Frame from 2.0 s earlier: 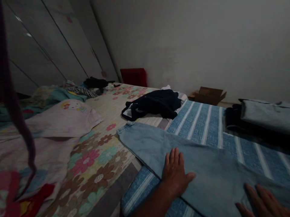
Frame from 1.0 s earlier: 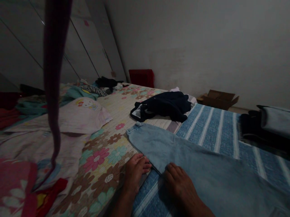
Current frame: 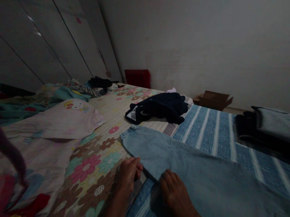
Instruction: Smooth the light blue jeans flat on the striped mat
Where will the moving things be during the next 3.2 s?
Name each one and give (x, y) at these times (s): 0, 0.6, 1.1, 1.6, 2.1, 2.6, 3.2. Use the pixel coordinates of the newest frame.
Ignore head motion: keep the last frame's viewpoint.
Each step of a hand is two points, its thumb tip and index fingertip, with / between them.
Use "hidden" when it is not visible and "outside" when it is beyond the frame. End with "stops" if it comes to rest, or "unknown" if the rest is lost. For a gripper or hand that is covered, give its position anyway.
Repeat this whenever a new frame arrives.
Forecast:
light blue jeans: (215, 184) (214, 181) (214, 178) (211, 176) (210, 173) stops
left hand: (142, 157)/(140, 165) (141, 157)/(139, 165) (156, 153)/(152, 143) (159, 149)/(152, 139) (159, 144)/(153, 135) (159, 144)/(153, 134) unknown
right hand: (167, 186)/(159, 180) (159, 179)/(160, 166) (159, 175)/(164, 155) (159, 174)/(165, 154) (160, 168)/(167, 150) (164, 166)/(170, 149) (171, 163)/(177, 148)

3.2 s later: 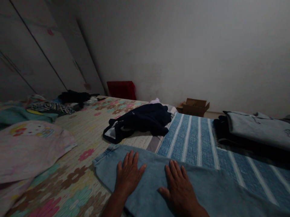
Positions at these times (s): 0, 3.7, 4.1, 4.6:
light blue jeans: (202, 192) (179, 178) (180, 175) (188, 174)
right hand: (158, 189)/(165, 167) outside/(225, 207) outside/(242, 209) outside

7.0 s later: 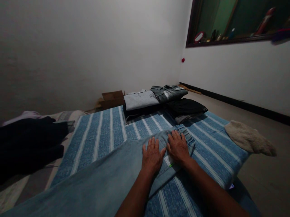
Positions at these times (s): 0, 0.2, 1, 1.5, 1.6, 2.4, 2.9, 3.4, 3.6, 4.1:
light blue jeans: (103, 180) (105, 179) (104, 183) (106, 184) (106, 183) (108, 183) (107, 191) (108, 200) stops
left hand: (164, 149)/(158, 140) (164, 149)/(158, 140) (165, 150)/(158, 141) (161, 151)/(158, 141) (163, 151)/(158, 141) (164, 150)/(156, 140) (167, 154)/(157, 139) (168, 154)/(158, 142) (168, 155)/(158, 142) (162, 152)/(150, 142)
right hand: (168, 143)/(168, 135) (164, 138)/(164, 131) (162, 140)/(164, 132) (154, 142)/(154, 135) (155, 144)/(153, 138) (157, 144)/(154, 140) (160, 146)/(155, 143) (168, 143)/(169, 133) stops

